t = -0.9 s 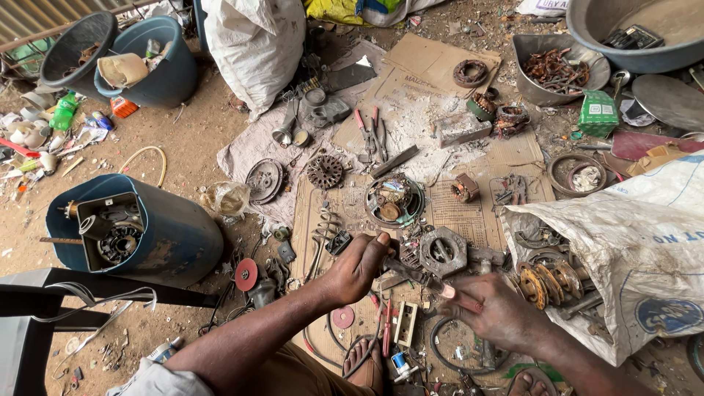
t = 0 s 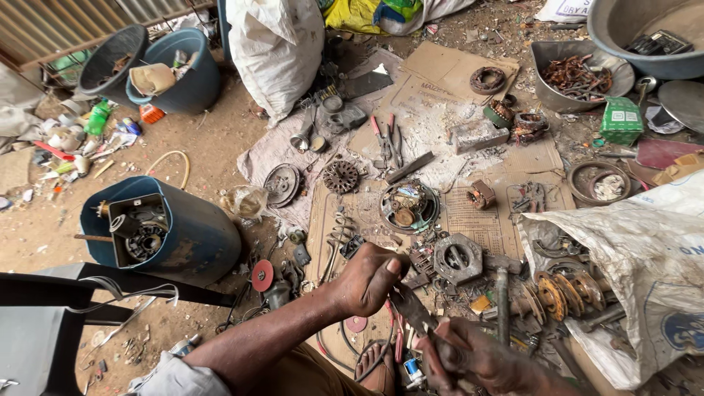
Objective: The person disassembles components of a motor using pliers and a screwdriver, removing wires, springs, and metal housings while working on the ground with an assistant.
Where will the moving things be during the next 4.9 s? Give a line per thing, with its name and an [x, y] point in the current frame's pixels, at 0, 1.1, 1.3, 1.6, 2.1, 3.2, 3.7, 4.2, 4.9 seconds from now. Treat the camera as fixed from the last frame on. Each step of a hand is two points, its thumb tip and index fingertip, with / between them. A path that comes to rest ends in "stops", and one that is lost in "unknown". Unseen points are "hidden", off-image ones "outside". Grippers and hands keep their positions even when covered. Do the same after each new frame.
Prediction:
red-handled pliers: [425, 327] [432, 277] [431, 278] [434, 271] [433, 271] [435, 291] [426, 310] [422, 301] [447, 280]
small motor part with yellow coil: hidden [385, 273] [382, 281] [383, 275] [379, 257] [387, 264] hidden hidden [398, 254]
left hand: [393, 258]/[385, 283] [384, 246]/[384, 263] [387, 242]/[388, 275] [387, 242]/[391, 269] [369, 230]/[383, 241] [388, 256]/[386, 258] [388, 253]/[378, 280] [379, 244]/[373, 266] [403, 271]/[399, 244]
right hand: [444, 339]/[441, 371] [455, 288]/[463, 279] [469, 283]/[472, 279] [481, 285]/[467, 276] [481, 293]/[474, 265] [451, 311]/[464, 315] [430, 322]/[447, 346] [435, 328]/[439, 325] [458, 310]/[457, 287]

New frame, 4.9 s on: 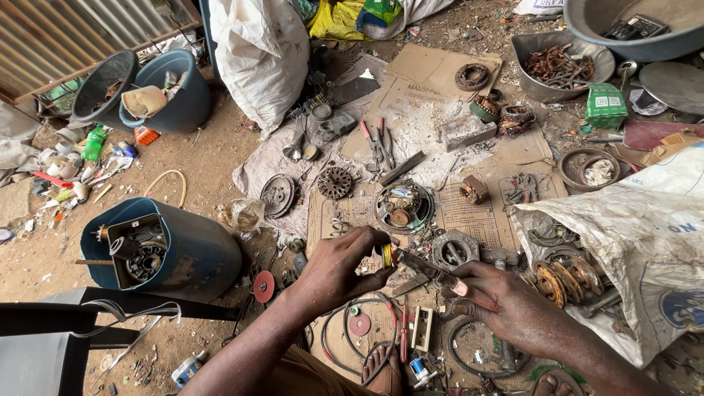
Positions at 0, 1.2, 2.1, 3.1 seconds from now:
red-handled pliers: [438, 276] [440, 268] [450, 254] hidden
left hand: [391, 272]/[385, 245] [391, 264]/[395, 233] [391, 266]/[401, 228] [377, 221]/[385, 242]
right hand: [450, 305]/[449, 282] [469, 305]/[467, 283] [492, 294]/[479, 257] [444, 334]/[447, 319]

